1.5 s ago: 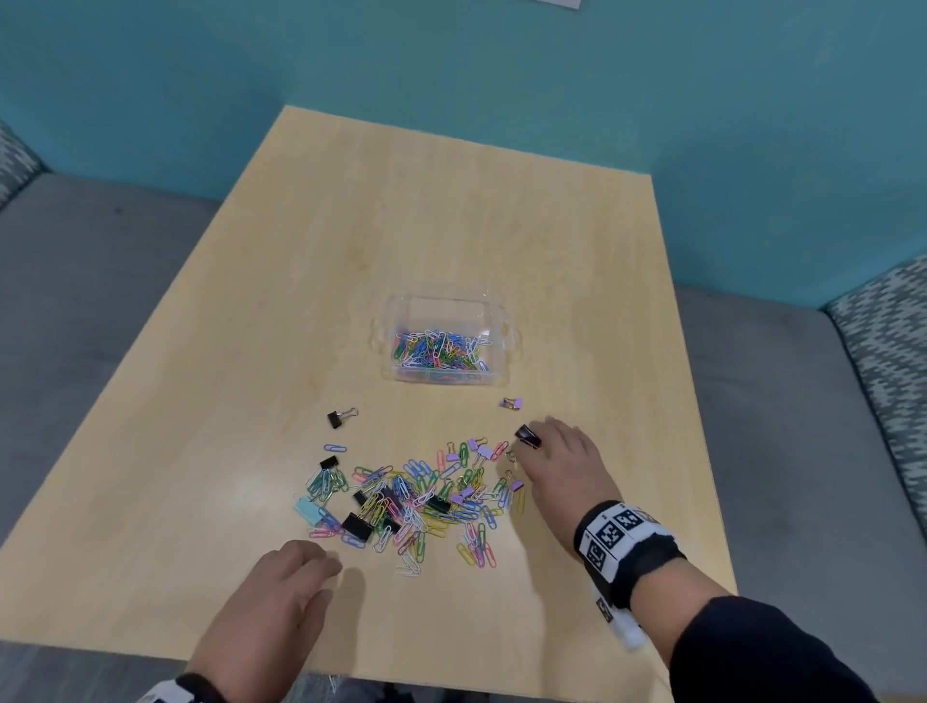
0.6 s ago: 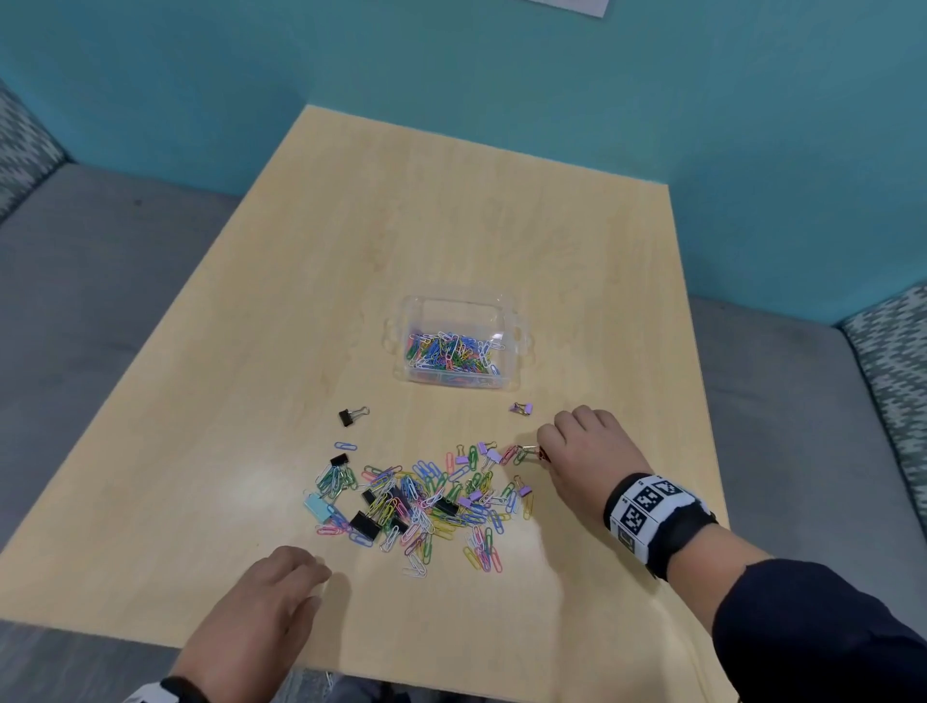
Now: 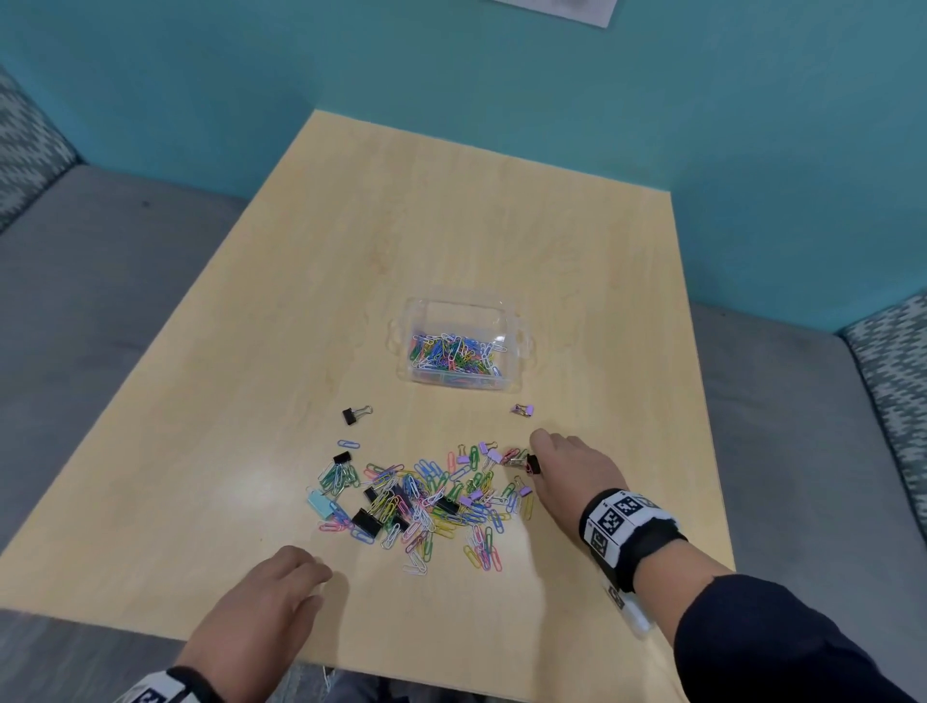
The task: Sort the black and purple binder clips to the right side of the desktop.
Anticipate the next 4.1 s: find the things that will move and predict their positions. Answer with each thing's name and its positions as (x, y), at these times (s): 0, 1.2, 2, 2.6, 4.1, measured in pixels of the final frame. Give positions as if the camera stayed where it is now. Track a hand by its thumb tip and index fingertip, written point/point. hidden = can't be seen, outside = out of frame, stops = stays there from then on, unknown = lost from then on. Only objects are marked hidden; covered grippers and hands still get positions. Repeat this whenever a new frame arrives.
medium black binder clip: (532, 464) hidden (536, 419) stops
purple binder clip: (495, 455) (495, 455) (495, 455) (495, 455) (513, 403)
right hand: (543, 469)/(541, 452) (513, 434)/(508, 429) (531, 476)/(496, 426) (529, 549)/(506, 483) (529, 446)/(502, 426)

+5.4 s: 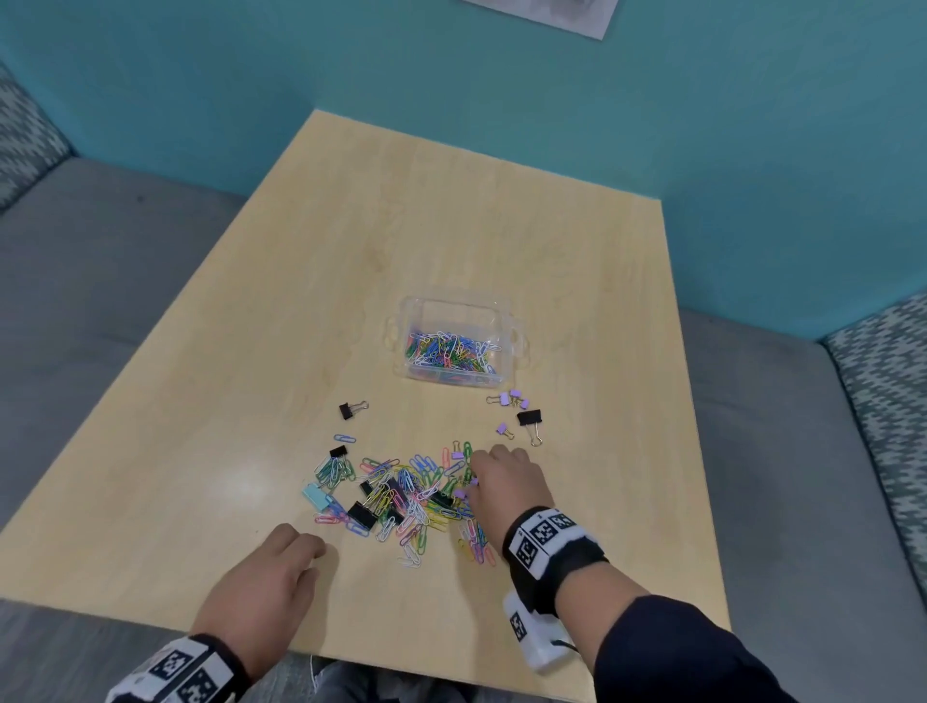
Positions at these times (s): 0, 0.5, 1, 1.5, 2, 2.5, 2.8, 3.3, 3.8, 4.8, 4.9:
black binder clip: (442, 500) (442, 500) (442, 500) (442, 500) (442, 500) (448, 514) (444, 520) (489, 479) (531, 441) stops
bunch of colored paper clips: (429, 496) (429, 496) (429, 496) (429, 496) (429, 496) (429, 496) (429, 496) (429, 496) (429, 496) (429, 496) (406, 500)
right hand: (471, 482)/(479, 477) (512, 444)/(512, 451) (460, 499)/(463, 503) (513, 459)/(502, 452) (511, 529)/(473, 483) (481, 530)/(472, 507) (446, 535)/(457, 519) (488, 464)/(479, 471) (554, 443)/(549, 447) (465, 545)/(436, 492) (454, 522)/(424, 468)

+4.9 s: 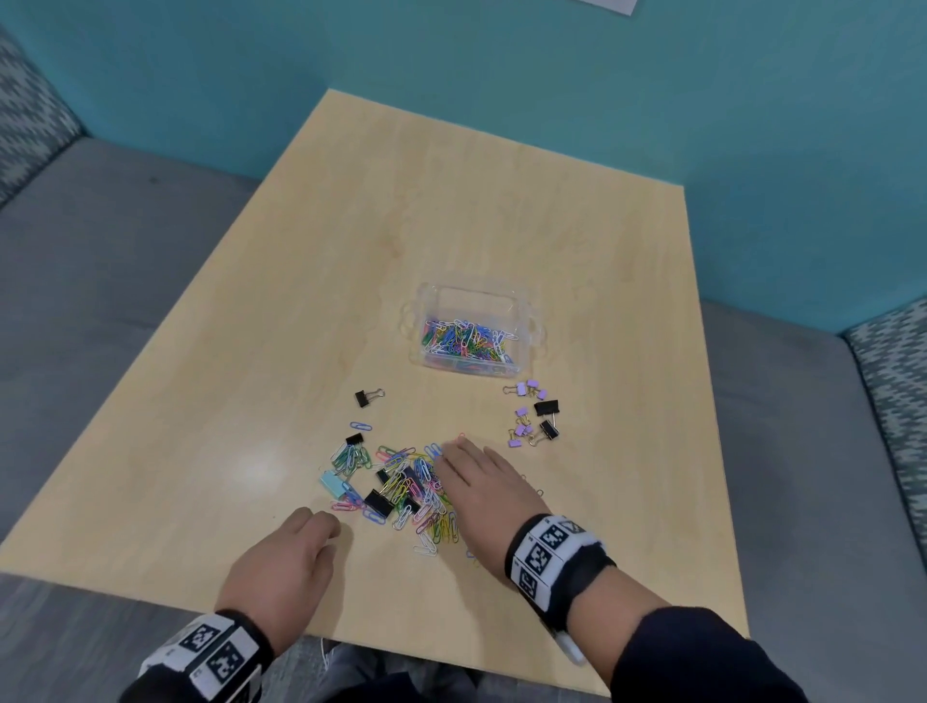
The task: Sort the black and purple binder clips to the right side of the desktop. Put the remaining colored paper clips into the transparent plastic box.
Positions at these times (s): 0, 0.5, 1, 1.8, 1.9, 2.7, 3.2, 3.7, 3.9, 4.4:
large black binder clip: (378, 503) (378, 503) (408, 489) hidden hidden (359, 495) (376, 486) (375, 484) (379, 484) (388, 499)
bunch of colored paper clips: (429, 491) (424, 498) (440, 502) (450, 516) (445, 525) stops
left hand: (323, 559)/(330, 546) (326, 556)/(331, 546) (327, 557)/(334, 549) (406, 507)/(405, 485) (401, 502)/(402, 484) (338, 478)/(365, 481) (364, 457)/(385, 462) (363, 459)/(377, 468) (366, 459)/(382, 466) (375, 476)/(390, 482)
right hand: (471, 512)/(441, 457) (470, 557)/(468, 511) (454, 562)/(436, 503) (468, 556)/(463, 517) (472, 531)/(465, 504) (494, 529)/(469, 474) (486, 530)/(466, 481) (476, 518)/(454, 478) (446, 497)/(435, 460) (446, 484)/(427, 487)

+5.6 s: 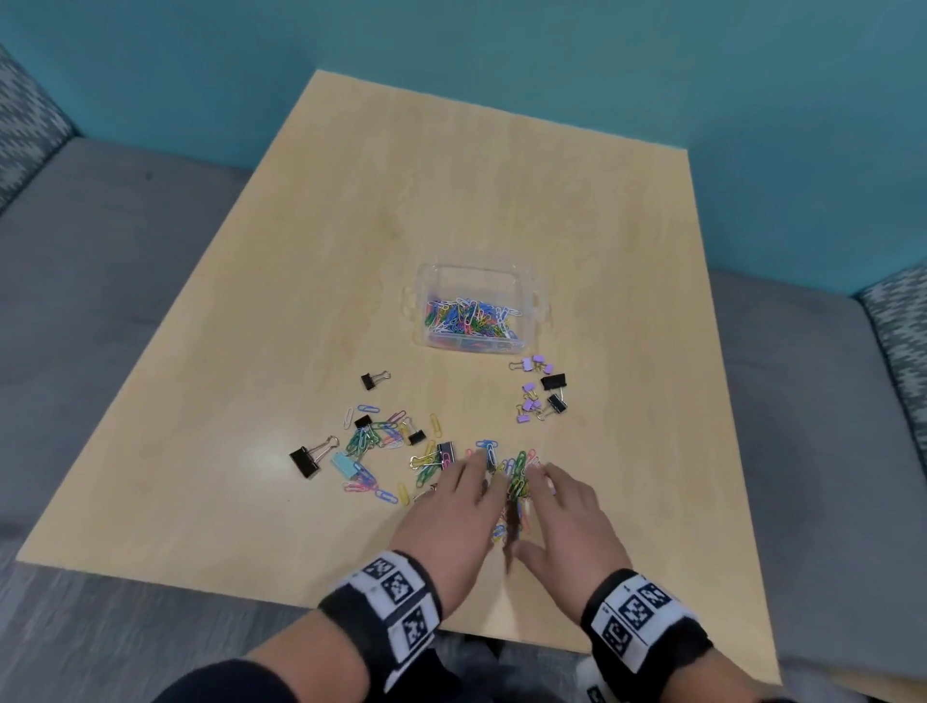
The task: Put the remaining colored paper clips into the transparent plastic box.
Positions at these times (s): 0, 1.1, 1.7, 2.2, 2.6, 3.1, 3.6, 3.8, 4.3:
purple binder clip: hidden hidden (558, 482) (558, 482) (558, 485) (562, 437) (560, 424) stops
bunch of colored paper clips: (508, 486) (491, 472) (499, 479) (499, 479) (499, 479) (499, 479) (523, 490) (495, 480) (491, 461)
left hand: (476, 546)/(499, 474) (448, 477)/(474, 470) (459, 365)/(456, 368) (428, 336)/(434, 327) (454, 464)/(464, 450) (483, 484)/(489, 470) (471, 497)/(499, 468) (453, 564)/(461, 515) (465, 474)/(476, 466)
right hand: (512, 546)/(528, 468) (540, 525)/(523, 494) (539, 357)/(528, 364) (562, 370)/(551, 369) (559, 483)/(564, 488) (580, 433)/(579, 441) (540, 493)/(532, 483) (531, 535)/(540, 465) (511, 475)/(497, 468)

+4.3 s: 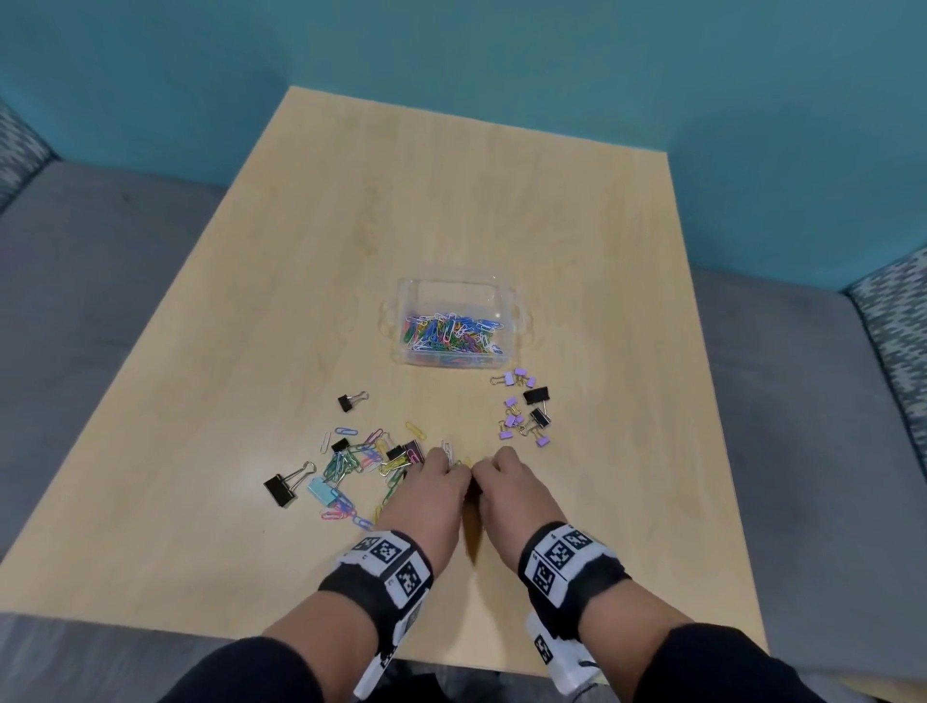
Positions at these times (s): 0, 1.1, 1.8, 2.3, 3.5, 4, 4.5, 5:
bunch of colored paper clips: (472, 481) (460, 495) (476, 501) (467, 486) (468, 498) (468, 498) (465, 486) (463, 482)
left hand: (445, 496)/(457, 487) (436, 325)/(434, 333) (447, 546)/(458, 479) (433, 499)/(450, 487) (447, 313)/(448, 311) (434, 532)/(430, 484) (437, 510)/(447, 495) (416, 502)/(440, 488)
right hand: (494, 495)/(479, 488) (494, 323)/(489, 317) (507, 541)/(500, 473) (489, 497)/(472, 486) (489, 317)/(489, 313) (532, 527)/(521, 479) (485, 498)/(473, 483) (495, 500)/(476, 483)

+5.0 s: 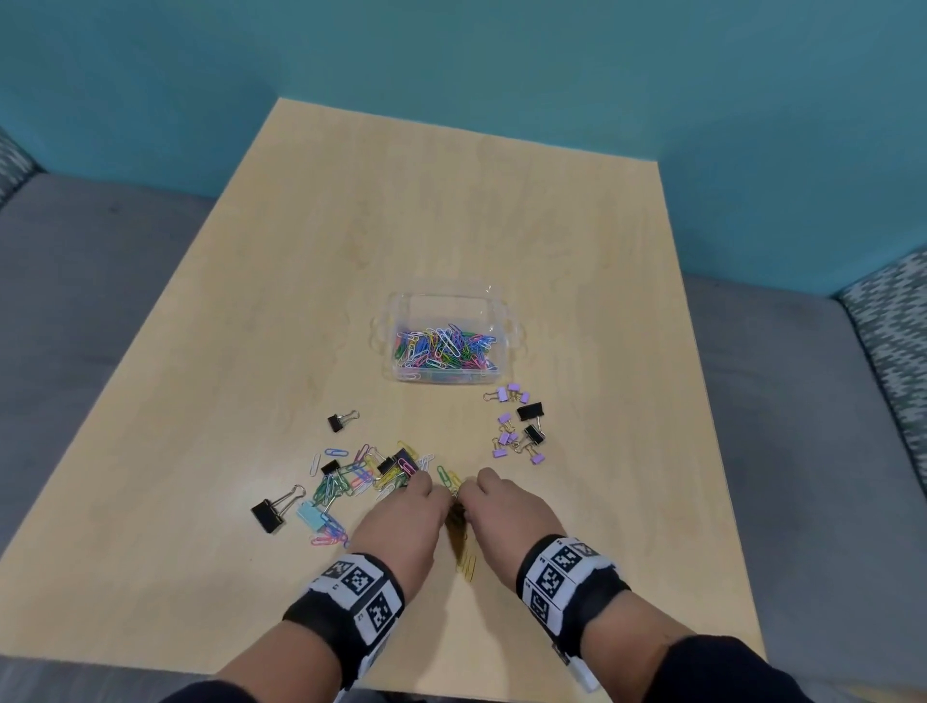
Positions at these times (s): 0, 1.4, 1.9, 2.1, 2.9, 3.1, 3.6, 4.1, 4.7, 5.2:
bunch of colored paper clips: (456, 504) (452, 517) (445, 509) (442, 492) (460, 512) (454, 463) (441, 350) stops
left hand: (408, 525)/(433, 510) (350, 508)/(350, 510) (431, 546)/(432, 488) (429, 525)/(438, 500) (415, 515)/(419, 519) (414, 456)/(413, 454) (379, 364)/(383, 358) (361, 617)/(371, 600) (324, 645)/(336, 626) (368, 584)/(372, 572)
right hand: (489, 521)/(470, 504) (500, 530)/(492, 493) (447, 531)/(445, 471) (462, 512)/(447, 497) (480, 504)/(483, 507) (484, 451)/(487, 450) (476, 378)/(475, 371) (451, 577)/(452, 540) (439, 475)/(410, 454) (406, 488)/(417, 480)

